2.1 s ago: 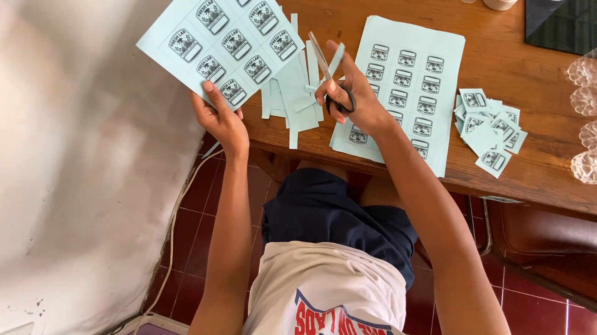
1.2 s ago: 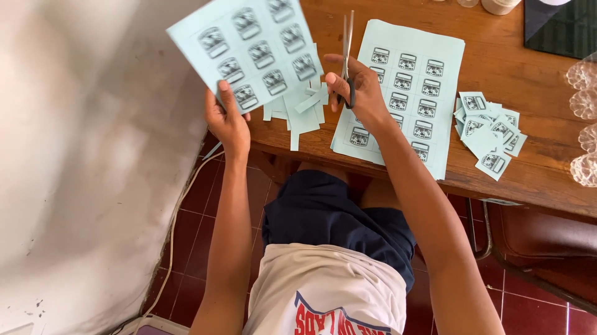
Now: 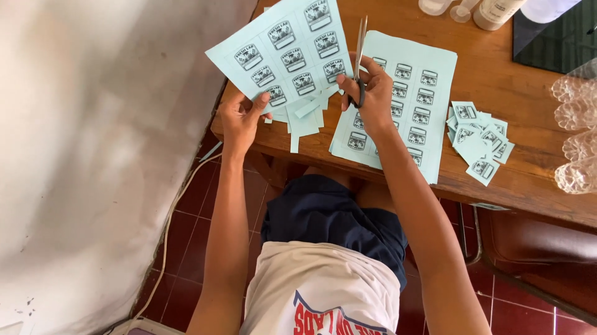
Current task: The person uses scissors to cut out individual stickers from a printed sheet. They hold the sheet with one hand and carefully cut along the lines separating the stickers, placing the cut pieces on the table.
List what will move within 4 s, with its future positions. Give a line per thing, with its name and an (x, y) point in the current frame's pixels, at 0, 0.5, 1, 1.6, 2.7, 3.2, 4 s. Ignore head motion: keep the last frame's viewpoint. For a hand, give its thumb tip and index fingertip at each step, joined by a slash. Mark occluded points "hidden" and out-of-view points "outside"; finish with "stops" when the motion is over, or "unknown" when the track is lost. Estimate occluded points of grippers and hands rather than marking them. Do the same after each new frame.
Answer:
black-handled scissors: (358, 69) (355, 73) (353, 75) (352, 77) (440, 69) (422, 126) (401, 144)
light blue printed sticker sheet: (284, 56) (287, 53) (287, 55) (286, 56) (341, 37) (376, 52) (377, 60)
left hand: (268, 97)/(268, 100) (270, 94)/(270, 101) (269, 96)/(269, 102) (267, 95)/(268, 100) (315, 84)/(318, 86) (330, 88)/(337, 98) (339, 93)/(343, 96)
right hand: (338, 75)/(345, 57) (335, 80)/(341, 61) (333, 83)/(339, 66) (335, 85)/(339, 65) (418, 71)/(425, 52) (397, 132)/(411, 110) (376, 156)/(386, 130)

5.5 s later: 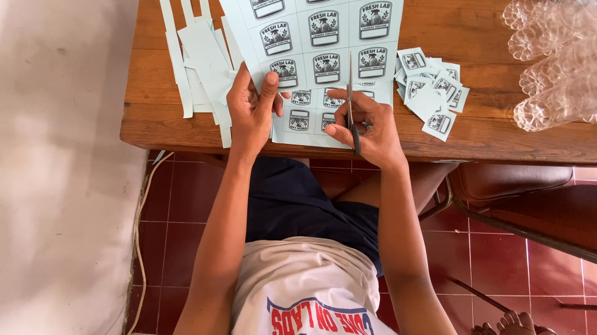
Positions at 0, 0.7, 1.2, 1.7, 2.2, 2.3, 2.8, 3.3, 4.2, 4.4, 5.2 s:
right hand: (325, 127)/(328, 97) (326, 125)/(328, 98) (326, 125)/(329, 100) (326, 125)/(331, 108) (326, 123)/(332, 109) (327, 123)/(333, 109) (327, 122)/(333, 108) (327, 122)/(333, 108) (327, 122)/(336, 110) (327, 122)/(338, 113) (326, 124)/(341, 119)

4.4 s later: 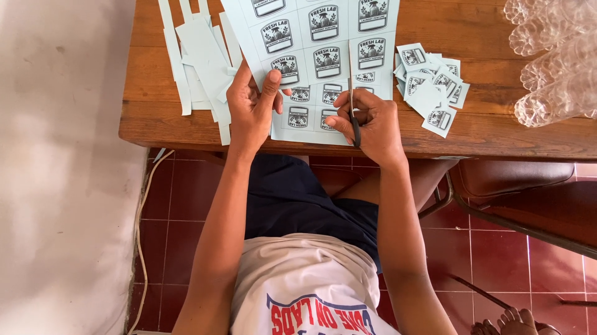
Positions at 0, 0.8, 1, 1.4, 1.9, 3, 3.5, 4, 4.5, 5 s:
left hand: (275, 72)/(275, 55) (275, 73)/(275, 51) (275, 72)/(277, 56) (276, 73)/(276, 55) (275, 73)/(276, 57) (275, 72)/(278, 68) (278, 66)/(280, 69) (278, 67)/(280, 70) (280, 70)/(281, 73) (283, 72)/(285, 78)

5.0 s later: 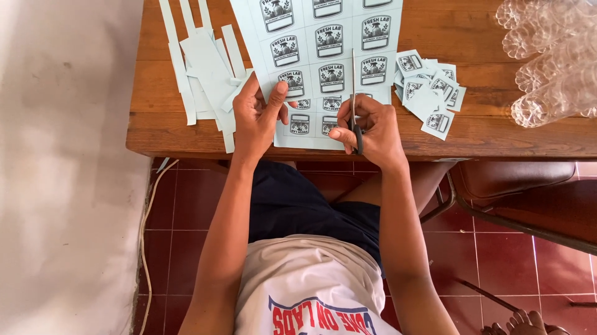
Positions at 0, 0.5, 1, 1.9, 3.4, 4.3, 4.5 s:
light blue printed sticker sheet: (322, 43) (324, 44) (300, 32) (364, 40) (362, 36) (358, 32) (358, 33)
left hand: (285, 80)/(287, 86) (287, 82)/(289, 88) (267, 74)/(270, 74) (318, 80)/(321, 83) (318, 82)/(317, 71) stops

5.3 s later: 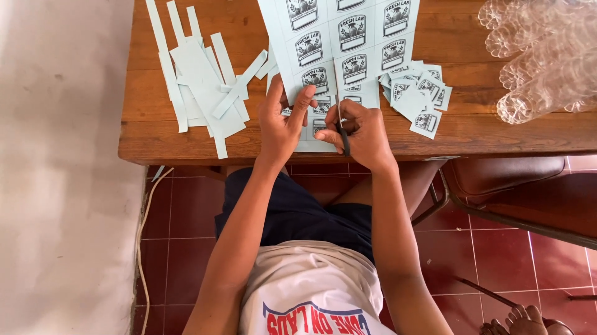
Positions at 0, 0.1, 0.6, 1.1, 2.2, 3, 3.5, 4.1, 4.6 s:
black-handled scissors: (340, 112) (339, 112) (339, 112) (340, 113) (337, 113) (332, 119) (371, 95) (378, 94) (390, 93)
light blue printed sticker sheet: (343, 41) (343, 41) (342, 41) (344, 43) (337, 41) (288, 35) (310, 43) (303, 90) (313, 78)
left hand: (311, 88)/(306, 74) (310, 87)/(306, 74) (308, 86)/(306, 76) (307, 85)/(306, 80) (303, 84)/(304, 83) (286, 82)/(278, 61) (320, 95)/(320, 82) (334, 99)/(333, 94) (331, 107)/(329, 111)
right hand: (317, 137)/(328, 123) (317, 136)/(328, 123) (317, 137)/(328, 123) (317, 137)/(329, 124) (316, 136)/(328, 124) (312, 145)/(322, 130) (339, 108)/(351, 101) (344, 106)/(359, 103) (354, 99)/(369, 99)

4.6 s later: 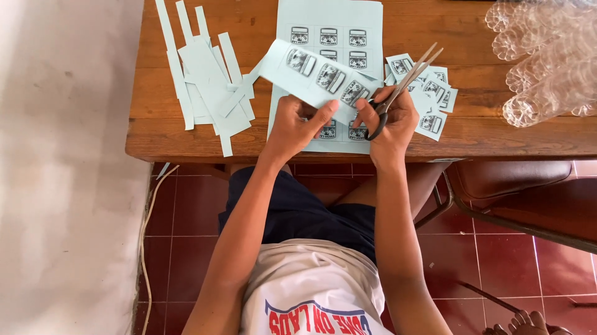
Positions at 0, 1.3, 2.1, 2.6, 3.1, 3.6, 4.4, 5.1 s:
black-handled scissors: (396, 95) (339, 128) (338, 130) (335, 130) (334, 131) stops
light blue printed sticker sheet: (319, 79) (285, 66) (301, 69) (301, 70) (301, 71) (299, 67) stops
left hand: (336, 108)/(334, 111) (293, 85)/(312, 100) (295, 93)/(314, 96) (293, 95)/(311, 99) (292, 96)/(310, 102) (291, 95)/(308, 101) (289, 94)/(308, 97) (289, 93)/(307, 92)
right hand: (359, 100)/(374, 101) (328, 155)/(331, 143) (326, 158)/(329, 146) (325, 159)/(328, 147) stops

